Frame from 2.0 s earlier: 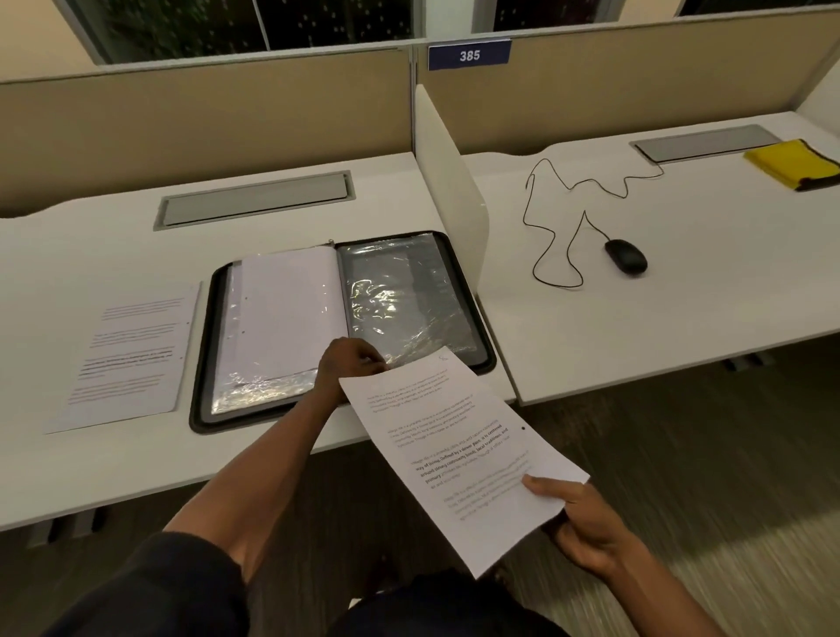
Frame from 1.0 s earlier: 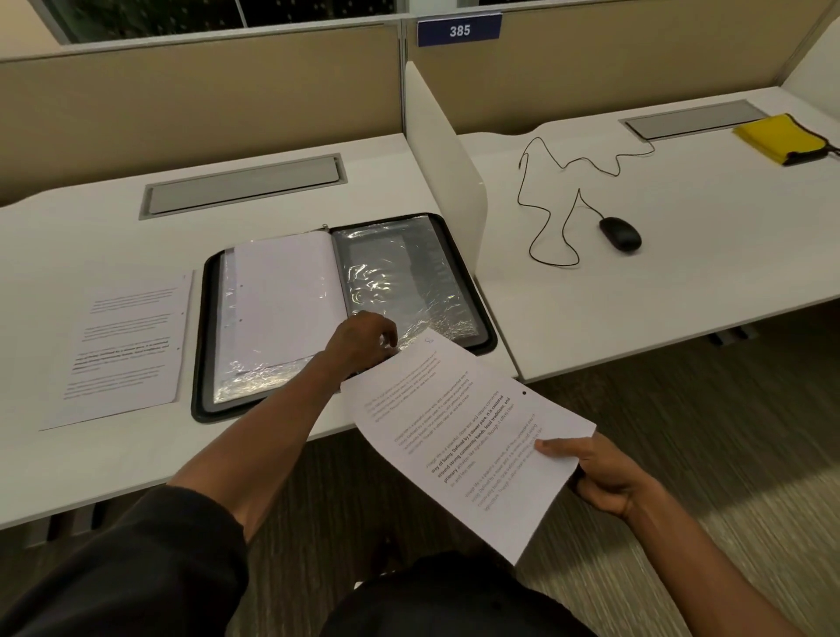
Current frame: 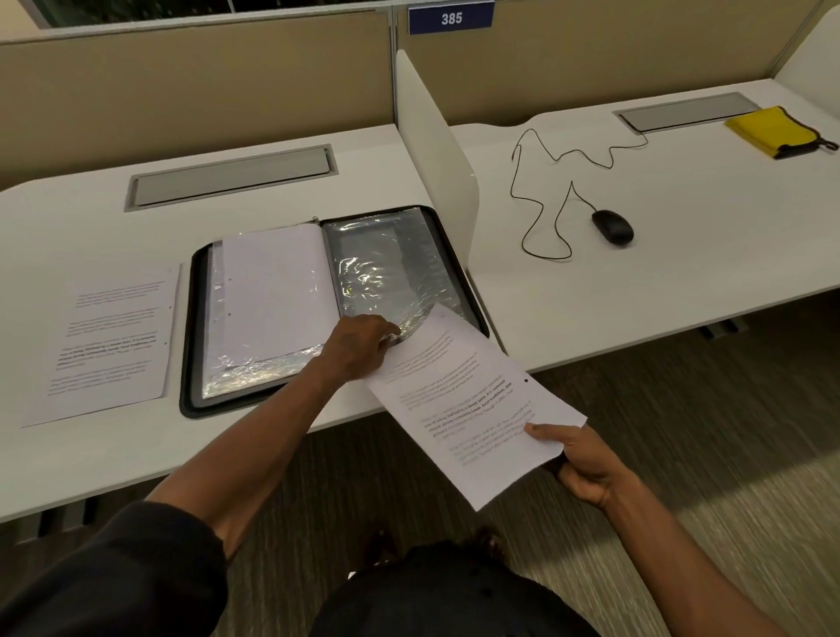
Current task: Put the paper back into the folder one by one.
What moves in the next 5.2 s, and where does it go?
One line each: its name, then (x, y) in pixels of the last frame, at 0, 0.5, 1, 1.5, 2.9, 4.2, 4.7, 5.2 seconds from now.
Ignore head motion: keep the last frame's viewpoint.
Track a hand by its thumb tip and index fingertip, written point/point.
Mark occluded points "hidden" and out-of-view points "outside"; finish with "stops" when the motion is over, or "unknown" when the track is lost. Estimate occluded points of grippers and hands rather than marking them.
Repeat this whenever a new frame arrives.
printed white paper sheet: (470, 401) (452, 414) (470, 402) (462, 403) (440, 414) (430, 406) (431, 397) (414, 374)
left hand: (390, 339)/(397, 332) (395, 345)/(408, 325) (414, 344)/(418, 332) (388, 390)/(374, 381) (363, 369)/(362, 357) (362, 343)/(362, 344) (360, 349)/(361, 354) (383, 362)/(379, 356)
right hand: (526, 434)/(516, 408) (510, 445)/(501, 419) (517, 434)/(511, 410) (518, 433)/(516, 411) (395, 373)/(386, 345) (371, 359)/(368, 330) (391, 355)/(400, 318) (398, 350)/(415, 325)

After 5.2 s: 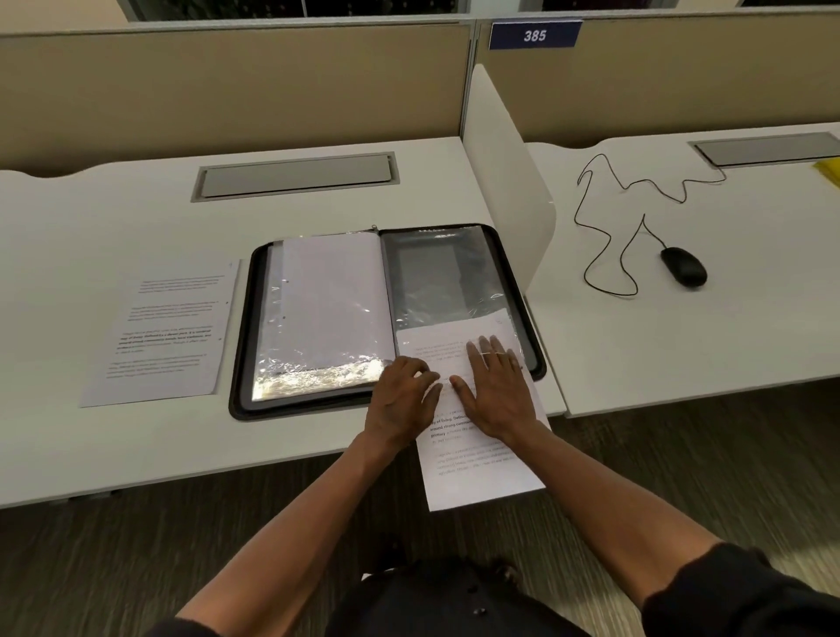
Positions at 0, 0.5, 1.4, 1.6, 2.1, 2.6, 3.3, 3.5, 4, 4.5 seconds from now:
printed white paper sheet: (469, 405) (472, 380) (461, 341) (461, 338) (453, 319) (447, 314) (441, 297) (440, 295) (444, 293) (412, 281)
left hand: (438, 389)/(434, 381) (449, 426)/(438, 389) (444, 426)/(440, 397) (440, 415)/(438, 382) (444, 396)/(446, 367) (439, 367)/(441, 369) (443, 360)/(446, 353) (441, 359)/(444, 353) (442, 357)/(443, 352) (448, 337)/(409, 303)
right hand: (455, 378)/(472, 351) (466, 404)/(477, 384) (463, 413)/(474, 373) (461, 411)/(473, 379) (461, 395)/(464, 362) (462, 406)/(466, 376) (456, 374)/(462, 345) (455, 374)/(462, 337) (507, 330)/(531, 317) (434, 294)/(445, 262)

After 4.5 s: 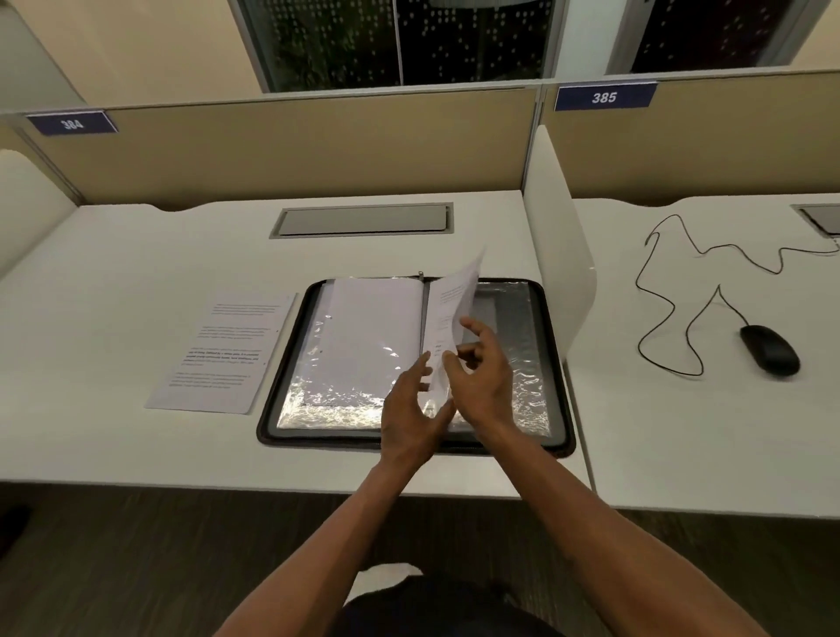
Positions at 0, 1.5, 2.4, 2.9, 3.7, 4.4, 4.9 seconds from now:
printed white paper sheet: (450, 328) (391, 345) (366, 340) stops
printed white paper sheet: (226, 351) (227, 352) (405, 354) (528, 385) (524, 529) (536, 539) (539, 527)
left hand: (460, 397)/(427, 357) (233, 395)/(221, 386) (398, 402)/(396, 389) (450, 432)/(451, 419) (449, 425)/(436, 432) (452, 413)/(453, 422) (481, 483)/(475, 464)
right hand: (448, 352)/(464, 321) (316, 392)/(342, 363) (411, 427)/(423, 402) (525, 457)/(540, 430) (574, 635)/(571, 585) outside/(600, 598) (580, 633)/(580, 601)

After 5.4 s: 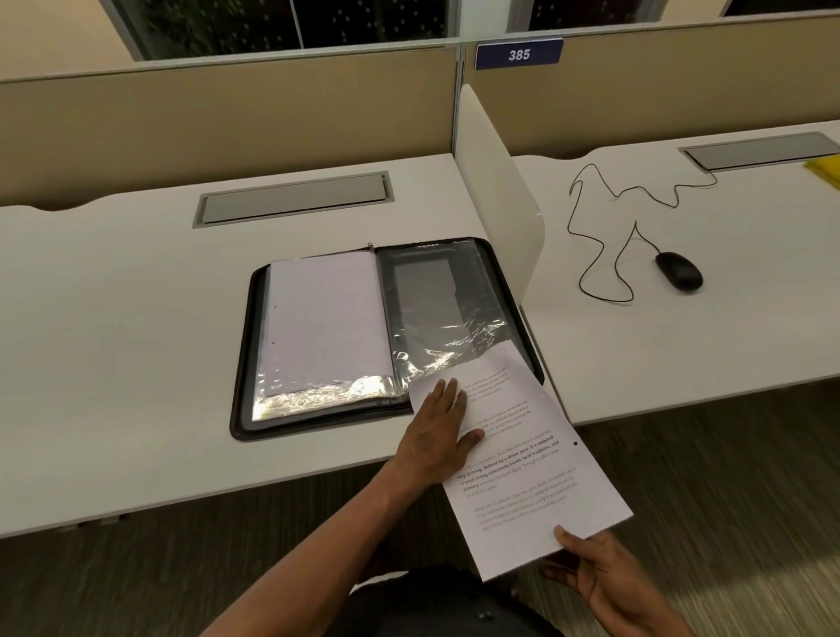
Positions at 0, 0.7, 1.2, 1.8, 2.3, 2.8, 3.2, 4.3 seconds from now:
printed white paper sheet: (514, 450) (497, 456) (500, 455) (493, 451) (484, 447) (478, 441) (468, 418) (460, 363)
left hand: (481, 428)/(460, 385) (467, 415)/(467, 384) (426, 376)/(424, 374) (425, 376)/(423, 376) (419, 384)/(421, 378) (425, 401)/(419, 387) (447, 419)/(441, 400) (445, 431)/(436, 404)
right hand: (553, 535)/(549, 507) (465, 412)/(462, 380) (443, 408)/(437, 373) (433, 396)/(435, 367) (422, 388)/(426, 358) (452, 392)/(466, 353) (455, 395)/(464, 360) (452, 403)/(459, 373)

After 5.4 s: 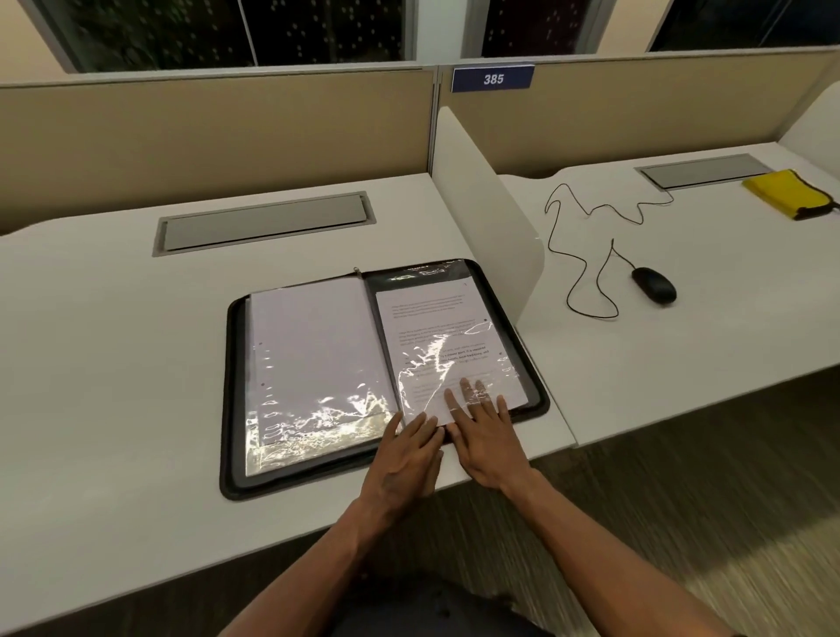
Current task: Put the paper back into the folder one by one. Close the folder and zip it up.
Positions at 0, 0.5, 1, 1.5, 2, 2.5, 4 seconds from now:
printed white paper sheet: (449, 347) (441, 334) (443, 329) (439, 329) (439, 329) (437, 327) hidden
black zip folder with clear sleeves: (381, 370) (381, 370) (381, 370) (385, 368) (386, 362) (383, 359) (388, 318)
left hand: (438, 452)/(439, 431) (429, 456)/(433, 419) (431, 461)/(434, 423) (363, 427)/(355, 395) (282, 405)/(258, 396) (238, 377)/(239, 385) (387, 301)/(367, 260)
right hand: (453, 424)/(450, 387) (444, 412)/(446, 385) (443, 413)/(450, 383) (505, 386)/(514, 390) (488, 372)/(520, 369) (498, 354)/(532, 353) (384, 232)/(393, 241)

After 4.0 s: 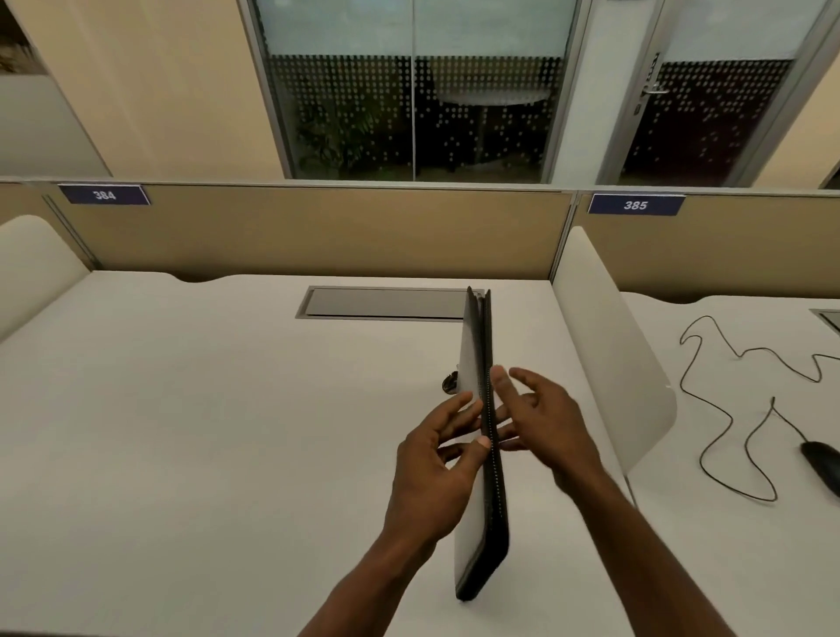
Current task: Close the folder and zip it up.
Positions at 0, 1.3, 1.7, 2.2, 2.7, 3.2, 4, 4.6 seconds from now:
black zip folder with clear sleeves: (480, 444) (355, 359) (360, 362) (349, 364) (352, 367) (344, 367) (343, 368) (347, 374)
left hand: (484, 439)/(472, 391) (264, 273)/(216, 239) (269, 273)/(244, 238) (257, 269)/(242, 242) (256, 271)/(218, 233) (253, 277)/(190, 232) (226, 262)/(229, 251) (245, 285)/(261, 265)
right hand: (495, 369)/(501, 369) (412, 358)/(418, 353) (410, 381)/(426, 364) (391, 294)/(407, 256) (208, 234)/(241, 261) (202, 250)/(202, 251) (228, 236)/(226, 223) (253, 272)/(246, 268)

